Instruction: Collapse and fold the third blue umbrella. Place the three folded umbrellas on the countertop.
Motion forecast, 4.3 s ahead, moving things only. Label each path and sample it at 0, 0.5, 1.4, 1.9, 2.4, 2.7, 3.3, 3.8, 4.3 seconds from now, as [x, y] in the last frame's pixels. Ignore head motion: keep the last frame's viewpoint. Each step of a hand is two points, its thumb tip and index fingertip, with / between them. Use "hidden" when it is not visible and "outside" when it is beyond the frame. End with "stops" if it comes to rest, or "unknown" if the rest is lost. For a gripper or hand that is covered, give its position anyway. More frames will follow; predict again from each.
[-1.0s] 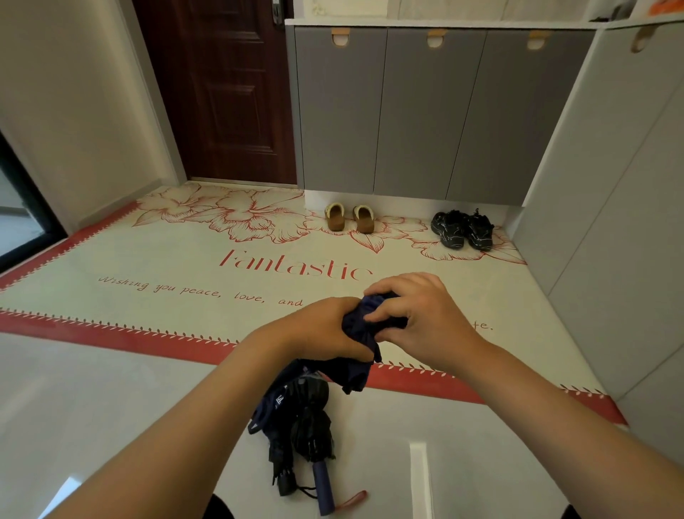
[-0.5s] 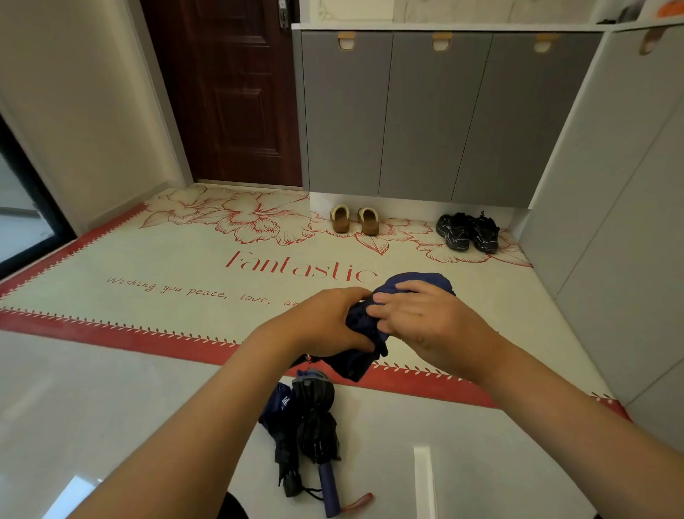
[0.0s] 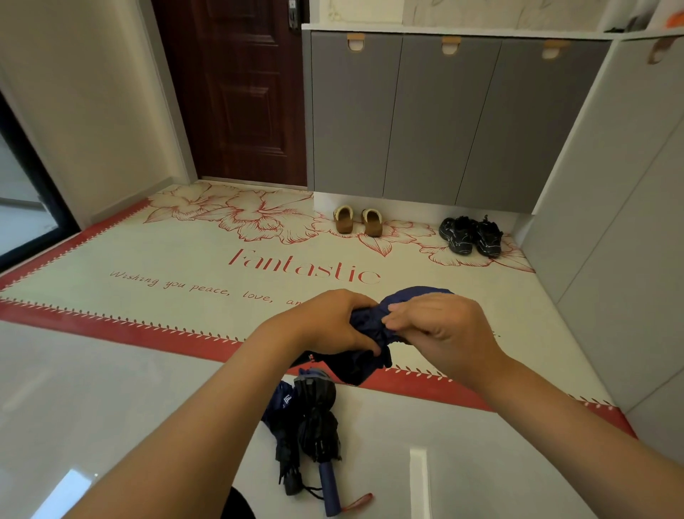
blue folding umbrella: [369, 334] [393, 347] [354, 309] [408, 352] [398, 401] [376, 417] [351, 415] [335, 418] [362, 407]
black umbrella with red strap: [318, 430] [318, 430] [318, 430] [318, 430] [318, 430] [324, 426] [323, 427] [316, 427] [341, 415]
navy umbrella with white logo: [283, 426] [283, 426] [283, 426] [283, 426] [283, 426] [291, 418] [301, 417] [296, 417] [328, 397]
left hand: [382, 348]/[385, 316] [396, 363]/[404, 337] [372, 305]/[357, 287] [391, 350]/[407, 343] [345, 389]/[344, 390] [331, 407]/[298, 383] [326, 408]/[314, 399] [308, 409]/[297, 412] [337, 388]/[340, 392]
right hand: [393, 321]/[390, 323] [405, 358]/[398, 313] [396, 315]/[435, 276] [396, 348]/[395, 352] [391, 408]/[397, 401] [367, 419]/[380, 409] [350, 417]/[349, 412] [325, 417]/[333, 410] [350, 397]/[347, 395]

